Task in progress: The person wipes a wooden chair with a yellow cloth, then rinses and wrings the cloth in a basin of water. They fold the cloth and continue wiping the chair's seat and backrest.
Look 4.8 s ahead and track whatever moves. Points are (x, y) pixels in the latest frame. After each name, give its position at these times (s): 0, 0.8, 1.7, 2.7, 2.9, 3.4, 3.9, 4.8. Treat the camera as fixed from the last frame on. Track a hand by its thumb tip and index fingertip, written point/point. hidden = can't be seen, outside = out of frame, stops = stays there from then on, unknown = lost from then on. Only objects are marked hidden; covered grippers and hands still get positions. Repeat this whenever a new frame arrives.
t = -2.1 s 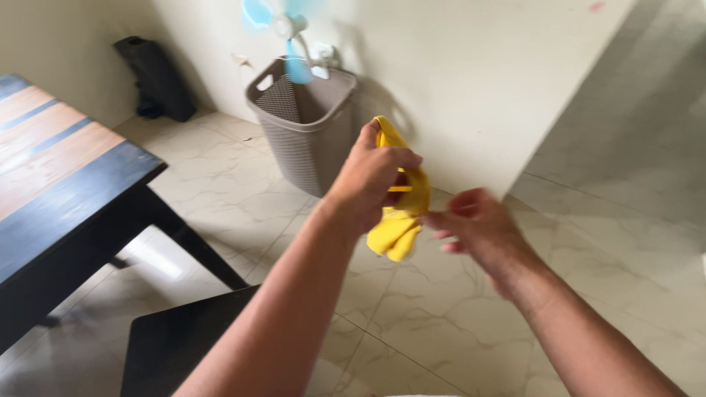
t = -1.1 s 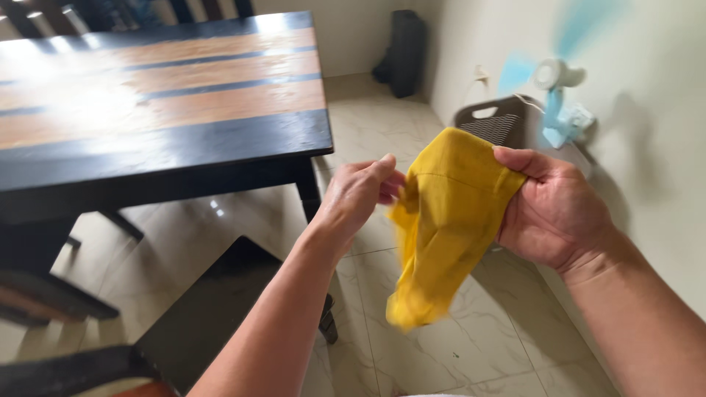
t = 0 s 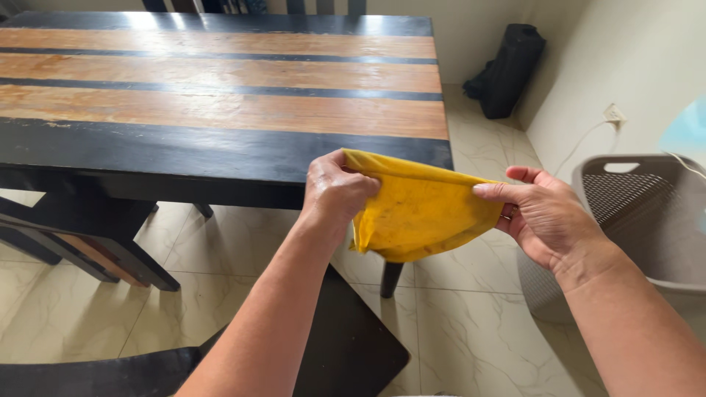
yellow cloth: (417, 207) (408, 112) (386, 145) (380, 147) (380, 147) (385, 145) (385, 154) (391, 150)
left hand: (377, 184)/(377, 160) (368, 61)/(371, 68) (342, 130)/(341, 127) (387, 197)/(381, 198) (363, 188)/(364, 188) (362, 189)/(362, 190) (360, 207)/(361, 199) (380, 201)/(381, 201)
right hand: (487, 185)/(503, 166) (465, 69)/(458, 66) (430, 113)/(425, 115) (428, 187)/(422, 194) (434, 183)/(437, 185) (449, 166)/(442, 177) (457, 189)/(448, 190) (460, 194)/(460, 186)

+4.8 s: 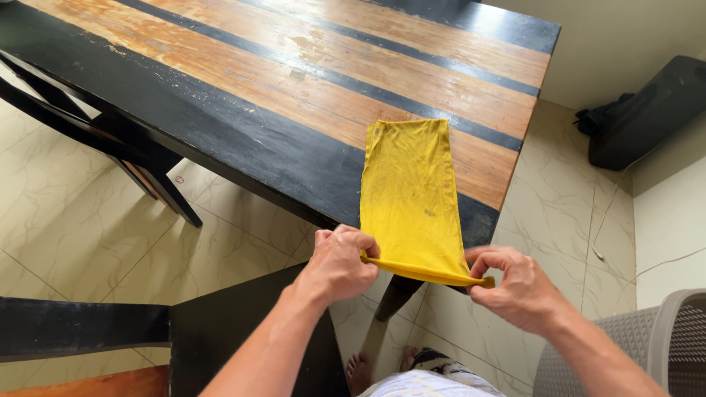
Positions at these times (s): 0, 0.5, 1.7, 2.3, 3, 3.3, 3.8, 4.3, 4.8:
yellow cloth: (411, 203) (420, 194) (399, 188) (414, 186) (400, 180) (405, 181) (410, 181) (418, 171) (420, 175)
left hand: (367, 265)/(372, 260) (374, 192)/(378, 189) (366, 146)/(373, 139) (368, 166)/(379, 161) (360, 137)/(364, 131) (364, 154)/(366, 147) (370, 179)/(366, 173) (378, 171)/(368, 139) (375, 184)/(369, 140)
right hand: (472, 288)/(476, 280) (485, 196)/(475, 191) (437, 146)/(433, 138) (462, 173)/(457, 166) (439, 135)/(445, 129) (452, 153)/(457, 145) (450, 183)/(460, 175) (460, 166)/(458, 129) (467, 187)/(462, 145)

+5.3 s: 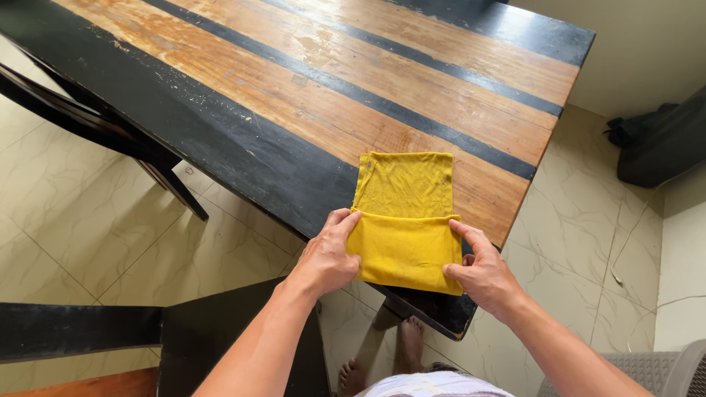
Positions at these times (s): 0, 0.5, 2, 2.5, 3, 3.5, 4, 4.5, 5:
yellow cloth: (406, 224) (403, 229) (402, 221) (401, 223) (399, 233) (396, 227) (400, 205) (401, 184) (401, 204)
left hand: (352, 261)/(355, 212) (345, 271)/(354, 226) (351, 253)/(358, 214) (349, 242)/(352, 227) (352, 230)/(360, 218) (349, 248)/(358, 243) (365, 213)/(372, 207) (368, 203)/(374, 197) (361, 246)/(367, 240)
right hand: (448, 271)/(451, 224) (443, 281)/(447, 236) (444, 269)/(444, 231) (445, 267)/(445, 245) (442, 240)/(445, 232) (436, 260)/(439, 253) (440, 216)/(441, 211) (441, 202)/(440, 196) (443, 252)/(442, 245)

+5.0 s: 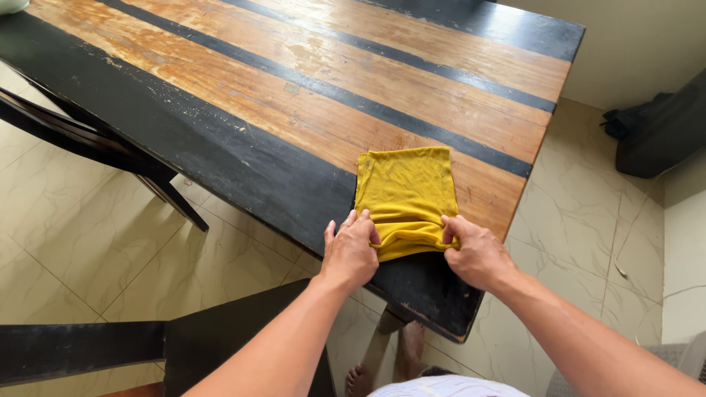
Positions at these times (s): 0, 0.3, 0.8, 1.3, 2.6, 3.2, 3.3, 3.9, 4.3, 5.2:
yellow cloth: (407, 203) (409, 211) (413, 238) (416, 239) (398, 243) (411, 236) (410, 244) (412, 259) (405, 261) (432, 268)
left hand: (369, 247)/(375, 240) (366, 255)/(369, 248) (363, 307)/(367, 296) (372, 297)/(376, 288) (365, 174)/(363, 163) (367, 178)/(374, 174) (367, 198)/(374, 195) (366, 268)/(373, 262) (370, 289)/(377, 274) (376, 271)/(347, 264)
right hand: (453, 249)/(452, 243) (478, 264)/(474, 259) (480, 329)/(487, 322) (486, 327)/(486, 318) (436, 177)/(442, 163) (472, 179)/(465, 171) (476, 206)/(471, 202) (478, 288)/(469, 279) (442, 300)/(437, 290) (446, 238)/(435, 218)

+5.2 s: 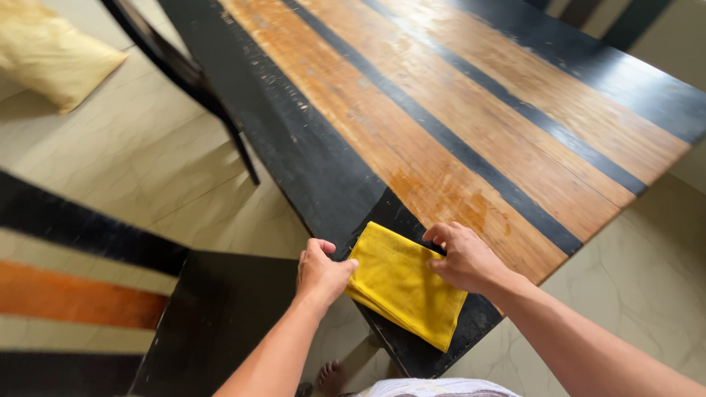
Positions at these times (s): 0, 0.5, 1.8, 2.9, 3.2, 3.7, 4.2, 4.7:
yellow cloth: (405, 283) (395, 262) (417, 264) (343, 264) (219, 317) (165, 369) (207, 346) (229, 354)
left hand: (352, 264)/(330, 247) (340, 235)/(342, 217) (385, 286)/(397, 281) (318, 253)/(318, 232) (189, 299)/(194, 281) (108, 376)/(157, 349) (180, 355)/(212, 328) (239, 379)/(244, 337)
right hand: (430, 261)/(428, 239) (404, 227)/(405, 226) (467, 266)/(453, 262) (365, 264)/(346, 250) (221, 319)/(218, 295) (194, 356)/(192, 345) (291, 340)/(296, 341) (310, 338)/(323, 329)

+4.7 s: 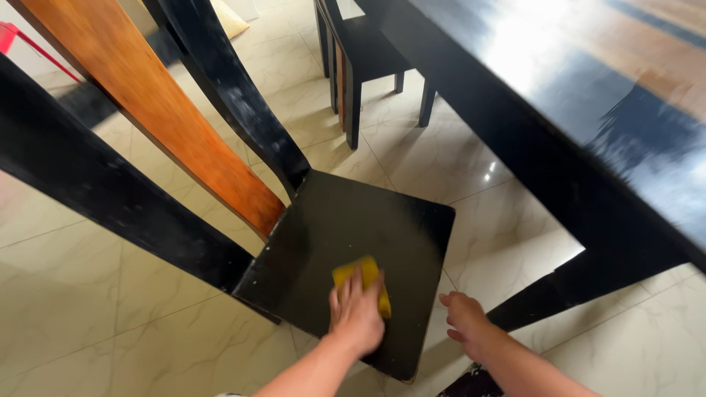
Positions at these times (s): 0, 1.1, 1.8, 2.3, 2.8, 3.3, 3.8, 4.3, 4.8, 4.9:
yellow cloth: (361, 283) (265, 267) (287, 245) (376, 254) (404, 305) (430, 183) (306, 158) (446, 218) (652, 197) (659, 199)
left hand: (369, 315)/(379, 270) (283, 276)/(266, 254) (296, 261)/(288, 236) (399, 270)/(388, 240) (416, 329)/(416, 292) (444, 204)/(446, 174) (325, 169)/(312, 147) (436, 227)/(443, 216) (646, 195)/(658, 161) (675, 215)/(700, 180)
right hand: (444, 296)/(451, 294) (423, 284)/(427, 275) (434, 271)/(424, 279) (422, 274)/(425, 257) (459, 270)/(429, 264) (436, 286)/(440, 269) (439, 282)/(444, 264) (463, 271)/(477, 254) (653, 247)/outside (645, 249)/outside

